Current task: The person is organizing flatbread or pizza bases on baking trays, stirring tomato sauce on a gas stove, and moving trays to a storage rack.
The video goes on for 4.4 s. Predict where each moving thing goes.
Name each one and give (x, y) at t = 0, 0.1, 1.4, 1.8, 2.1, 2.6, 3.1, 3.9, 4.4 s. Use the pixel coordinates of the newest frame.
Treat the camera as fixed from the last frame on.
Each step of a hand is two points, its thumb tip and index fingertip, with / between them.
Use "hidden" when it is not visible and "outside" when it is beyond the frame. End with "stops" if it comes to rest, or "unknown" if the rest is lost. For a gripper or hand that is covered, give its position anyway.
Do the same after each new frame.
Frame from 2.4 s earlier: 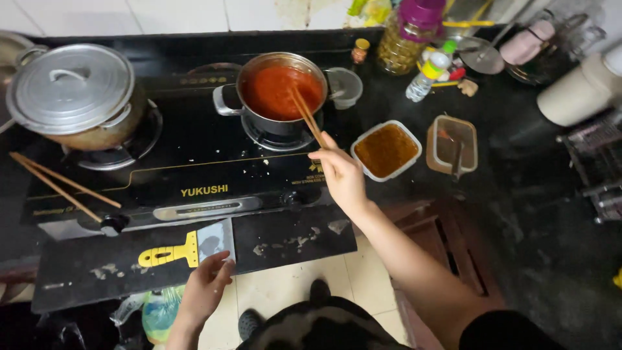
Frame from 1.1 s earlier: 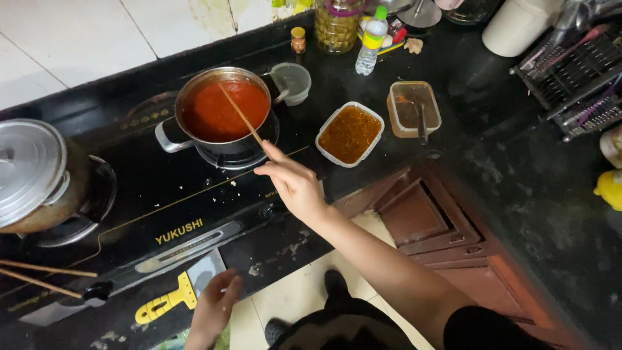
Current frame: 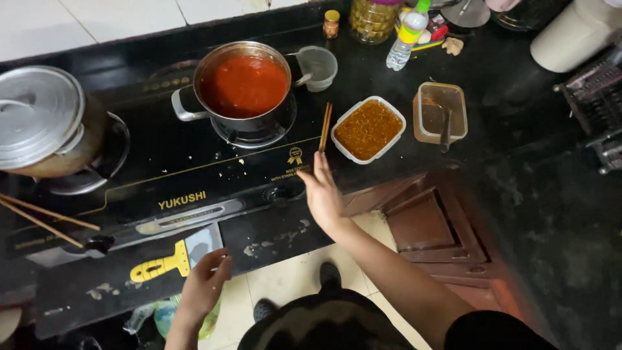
left hand: (230, 263)/(227, 252) (228, 266)/(225, 256) outside outside unknown
right hand: (307, 181)/(300, 171) (297, 186)/(295, 171) outside outside outside outside outside outside outside

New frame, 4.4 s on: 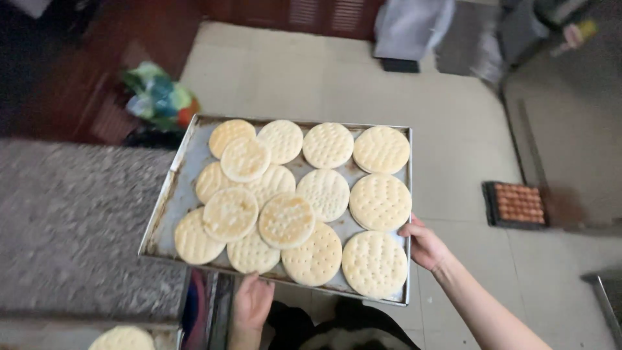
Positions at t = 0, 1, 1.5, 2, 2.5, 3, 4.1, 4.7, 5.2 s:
metal baking tray of pale pizza bases: (287, 204) outside outside outside outside outside outside hidden hidden
golden round pizza base: hidden hidden hidden hidden outside outside (621, 311) (540, 332) (427, 273)
golden round pizza base: hidden hidden hidden hidden hidden outside outside outside (338, 231)
golden round pizza base: hidden hidden hidden hidden hidden hidden (596, 295) outside outside
golden round pizza base: hidden hidden hidden hidden hidden hidden outside outside (355, 312)
left hand: (252, 273)/(254, 262) outside outside outside outside outside (576, 255)/(571, 261) (574, 331)/(562, 342) outside
right hand: (402, 235)/(393, 207) outside outside outside outside outside outside outside (419, 205)/(404, 229)

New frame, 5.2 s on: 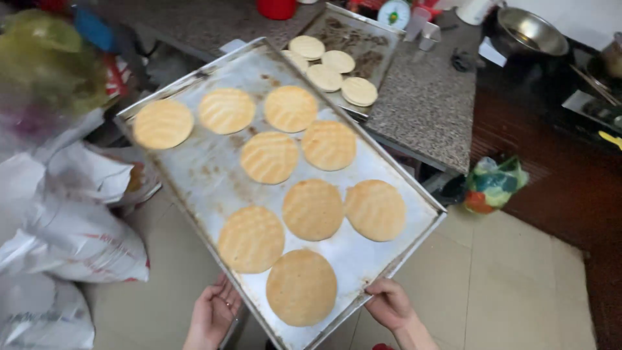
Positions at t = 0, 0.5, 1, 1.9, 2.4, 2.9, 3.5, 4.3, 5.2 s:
metal baking tray of golden pizza bases: (280, 185) (442, 167) (433, 118) (428, 111) stops
golden round pizza base: (301, 287) (388, 219) (389, 154) (387, 149) (366, 69) (333, 80) (339, 71) (337, 79) (337, 79)
golden round pizza base: (375, 210) (473, 234) (456, 162) (441, 167) (427, 97) (374, 77) (381, 75) (383, 85) (377, 69)
golden round pizza base: (251, 238) (390, 171) (392, 124) (393, 114) (393, 114) (393, 114) (393, 114) (393, 114) (393, 124)
golden round pizza base: (313, 209) (435, 192) (428, 136) (421, 134) stops
golden round pizza base: (269, 157) (439, 145) (436, 103) (430, 105) stops
golden round pizza base: (328, 145) (482, 177) (465, 124) (454, 127) stops
golden round pizza base: (291, 108) (478, 141) (466, 102) (458, 104) stops
golden round pizza base: (226, 110) (442, 108) (440, 78) stops
left hand: (215, 290)/(226, 277) (257, 194)/(267, 187) (339, 129)/(349, 129) (375, 155)/(399, 138) (365, 67)/(363, 63) (335, 70)/(342, 68) (350, 82)/(354, 71) (378, 94)/(383, 78) (380, 63)/(375, 63)
right hand: (369, 290)/(353, 268) (426, 268)/(430, 258) (418, 184)/(418, 181) (436, 170)/(455, 175) (438, 109)/(443, 107) (385, 75)/(383, 68) (392, 75)/(393, 71) (406, 114)/(406, 104) (395, 126)/(408, 125)

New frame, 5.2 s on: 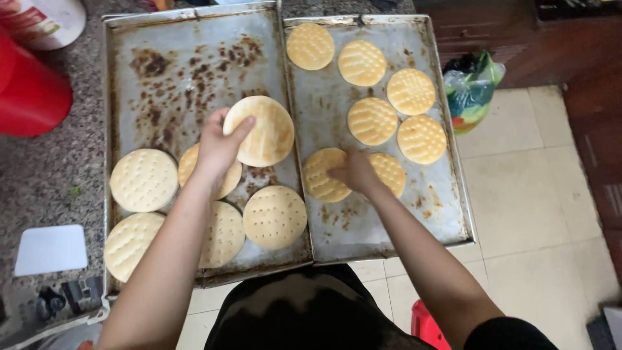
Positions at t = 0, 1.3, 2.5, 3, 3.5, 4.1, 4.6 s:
golden round pizza base: (210, 172) (210, 172) (210, 172) (210, 172) (210, 172) (196, 170) (186, 173)
golden round pizza base: (259, 130) (222, 186) (270, 159) (293, 158) (295, 161) (288, 154) (265, 146)
golden round pizza base: (328, 175) (190, 200) (224, 173) (244, 170) (242, 170) (220, 165) (219, 153)
left hand: (258, 125)/(247, 116) (178, 192)/(204, 185) (184, 173)/(180, 156) (174, 182)/(170, 162) (174, 198)/(170, 164) (232, 187)/(230, 152) (231, 186)/(226, 149)
right hand: (331, 173)/(346, 153) (232, 171)/(234, 150) (287, 146)/(284, 137) (310, 148)/(307, 137) (314, 151)/(313, 138) (300, 143)/(306, 124) (260, 134)/(259, 116)

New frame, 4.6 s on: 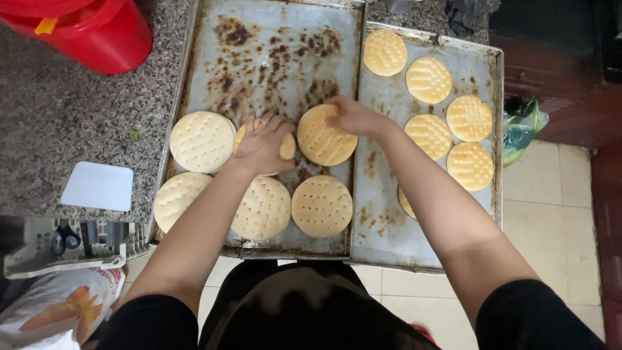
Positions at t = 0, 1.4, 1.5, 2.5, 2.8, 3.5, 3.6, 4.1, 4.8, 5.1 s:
golden round pizza base: (264, 146) (376, 171) stops
golden round pizza base: (327, 134) (456, 178) stops
golden round pizza base: (416, 196) (432, 199) (430, 196) (357, 166) (348, 169) (362, 172) (364, 170) (362, 175) hidden hidden
golden round pizza base: (428, 137) (428, 137) (428, 137) (428, 137) (411, 135) (355, 169) (356, 171) (351, 177) (290, 106) (304, 116)
left hand: (291, 168)/(292, 130) (350, 201)/(337, 135) (358, 221)/(350, 150) (331, 171)/(329, 156) (322, 171)/(320, 159) (310, 153)/(332, 154) (317, 155)/(332, 154) (330, 156)/(331, 155) (290, 78)/(281, 77) (321, 93)/(313, 92)
right hand: (326, 123)/(325, 106) (419, 200)/(462, 193) (425, 194)/(452, 189) (401, 149)/(417, 134) (393, 142)/(438, 114) (372, 162)/(375, 141) (365, 164)/(371, 145) (367, 169)/(375, 149) (427, 192)/(424, 182) (437, 229)/(431, 222)

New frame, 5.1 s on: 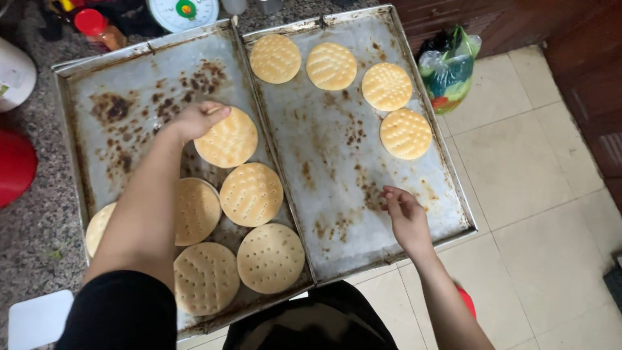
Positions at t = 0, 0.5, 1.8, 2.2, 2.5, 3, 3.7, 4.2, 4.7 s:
golden round pizza base: (225, 136) (246, 130) (241, 114) stops
golden round pizza base: (406, 133) (406, 133) (354, 125) (332, 135) (314, 140) (199, 143) hidden hidden hidden
golden round pizza base: (387, 87) (387, 87) (401, 68) (388, 66) (326, 124) (236, 148) (163, 129) (193, 133) (185, 134)
left hand: (232, 108)/(228, 109) (238, 101)/(229, 98) (288, 140)/(287, 133) (271, 154)/(272, 148) (251, 149)/(274, 140) (243, 145)/(243, 135) (149, 116)/(146, 114) (176, 124)/(163, 122) (173, 127)/(164, 129)
right hand: (389, 195)/(385, 188) (399, 183)/(397, 176) (371, 94)/(396, 45) (367, 104)/(382, 42) (318, 163)/(313, 86) (259, 195)/(238, 123) (268, 156)/(286, 106) (279, 146)/(289, 114) (231, 148)/(231, 92)

